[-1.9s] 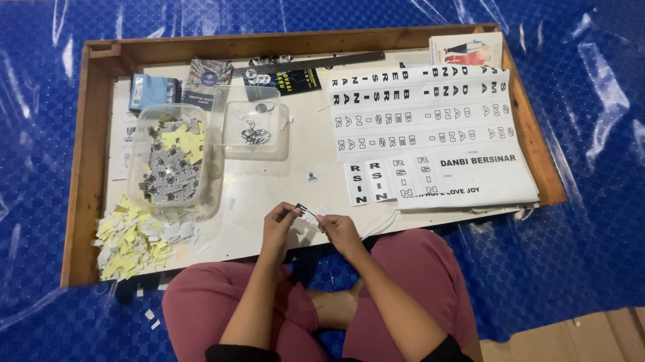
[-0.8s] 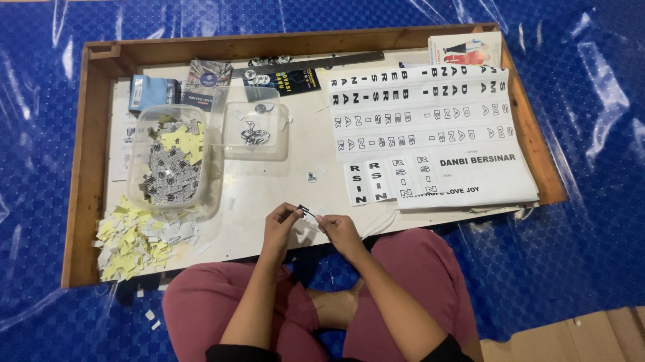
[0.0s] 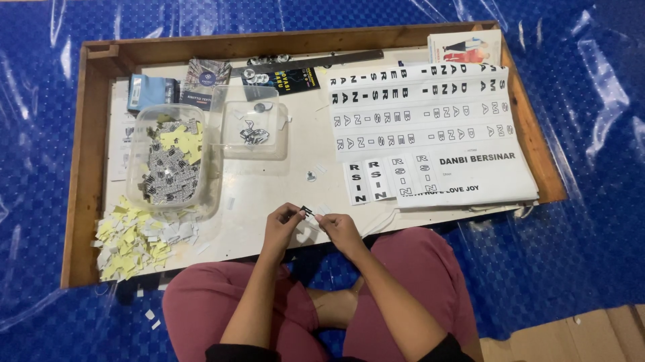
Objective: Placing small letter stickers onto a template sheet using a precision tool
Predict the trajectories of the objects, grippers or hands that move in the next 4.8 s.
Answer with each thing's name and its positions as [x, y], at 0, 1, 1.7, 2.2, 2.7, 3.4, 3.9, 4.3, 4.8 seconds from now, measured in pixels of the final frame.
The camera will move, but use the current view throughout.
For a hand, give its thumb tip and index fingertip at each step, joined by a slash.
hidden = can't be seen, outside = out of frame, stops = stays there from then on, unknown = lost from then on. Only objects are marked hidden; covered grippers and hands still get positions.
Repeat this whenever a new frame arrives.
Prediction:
black thread snips: [316, 218] [316, 216] [316, 217] [316, 217] [316, 218] [324, 207] [330, 211] stops
right hand: [316, 215]/[323, 231] [317, 215]/[322, 231] [318, 214]/[323, 231] [317, 214]/[323, 231] [317, 215]/[322, 230] [328, 205]/[326, 223] [318, 214]/[321, 216] [320, 214]/[323, 222] [318, 215]/[319, 217]

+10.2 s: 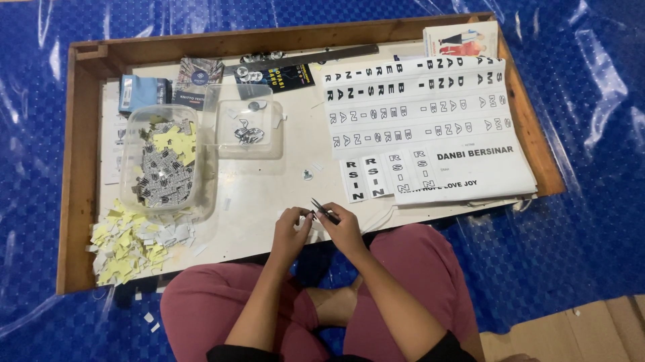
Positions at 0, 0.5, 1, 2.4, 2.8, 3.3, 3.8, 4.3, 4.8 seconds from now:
left hand: [311, 215]/[310, 216] [298, 208]/[302, 211] [301, 210]/[305, 213] [308, 212]/[309, 215] [309, 213]/[311, 215] [310, 215]/[310, 214] [316, 217]/[313, 218] [302, 206]/[303, 210] [306, 209]/[305, 214]
right hand: [317, 213]/[319, 212] [315, 218]/[324, 225] [314, 217]/[327, 225] [317, 207]/[319, 212] [319, 210]/[318, 212] [315, 219]/[315, 215] [321, 212]/[321, 216] [316, 214]/[320, 229] [316, 213]/[322, 231]

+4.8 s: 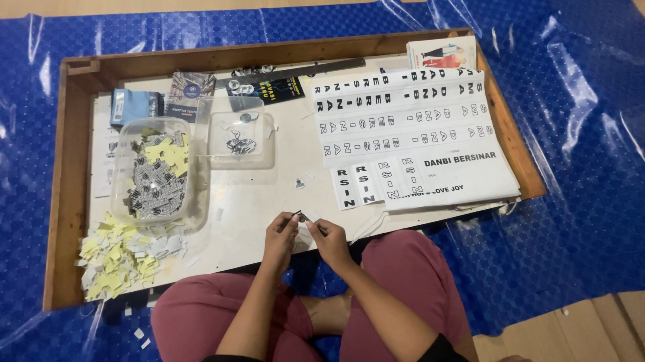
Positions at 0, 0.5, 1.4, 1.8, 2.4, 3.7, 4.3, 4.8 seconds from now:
small black letter cutout: [297, 214] [299, 215] [295, 213] [295, 214] [295, 213] [297, 215] [305, 222] [302, 227]
right hand: [308, 220]/[314, 238] [308, 220]/[313, 238] [312, 219]/[319, 236] [310, 221]/[316, 239] [307, 222]/[313, 237] [308, 221]/[313, 239] [312, 219]/[312, 219] [306, 223]/[308, 224]

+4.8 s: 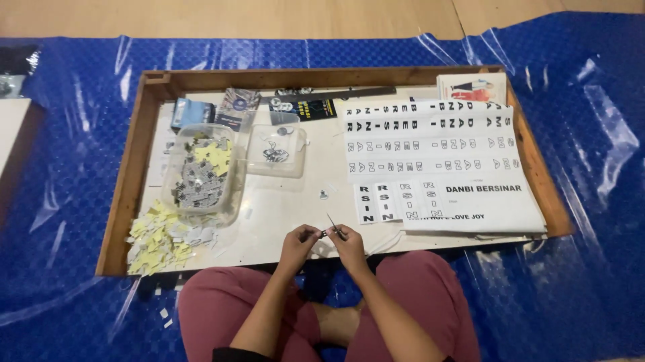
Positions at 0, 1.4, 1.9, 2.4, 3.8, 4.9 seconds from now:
small black letter cutout: [322, 233] [319, 227] [280, 220] hidden hidden hidden
black thread snips: [336, 227] [400, 219] [395, 223] [452, 227] [436, 214] [421, 231]
paper strip printed with RSIN letters: [398, 201] [398, 201] [398, 201] [398, 201] [383, 208] [365, 224]
left hand: [321, 232]/[321, 232] [320, 232]/[321, 227] [284, 221]/[283, 215] [312, 247]/[311, 229] [337, 220]/[342, 217] [337, 242]/[339, 232]
right hand: [326, 230]/[328, 231] [394, 219]/[389, 222] [390, 223]/[384, 226] [440, 226]/[437, 226] [426, 212]/[421, 218] [404, 223]/[399, 231]

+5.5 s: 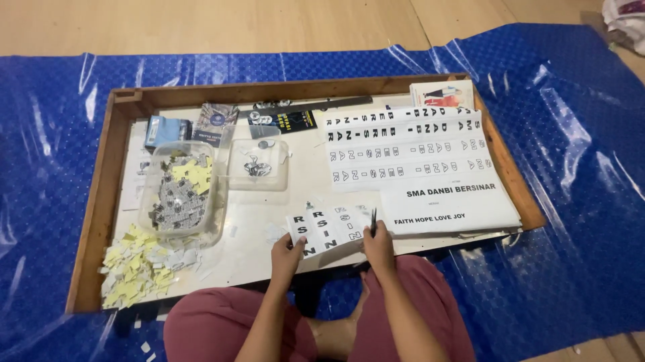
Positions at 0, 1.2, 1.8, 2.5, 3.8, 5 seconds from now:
black thread snips: [373, 223] [371, 225] [326, 248] [329, 246] [335, 268] hidden
paper strip printed with RSIN letters: [331, 228] [331, 231] [277, 212] [291, 215] [312, 221] [329, 236]
left hand: [304, 237]/[300, 236] [318, 253]/[317, 260] [280, 233]/[281, 251] [287, 235]/[289, 245] [306, 233]/[311, 242] [321, 246]/[319, 257]
right hand: [365, 227]/[368, 232] [359, 225]/[355, 225] [327, 247]/[323, 260] [330, 245]/[330, 260] [333, 233]/[330, 246] [342, 230]/[338, 241]

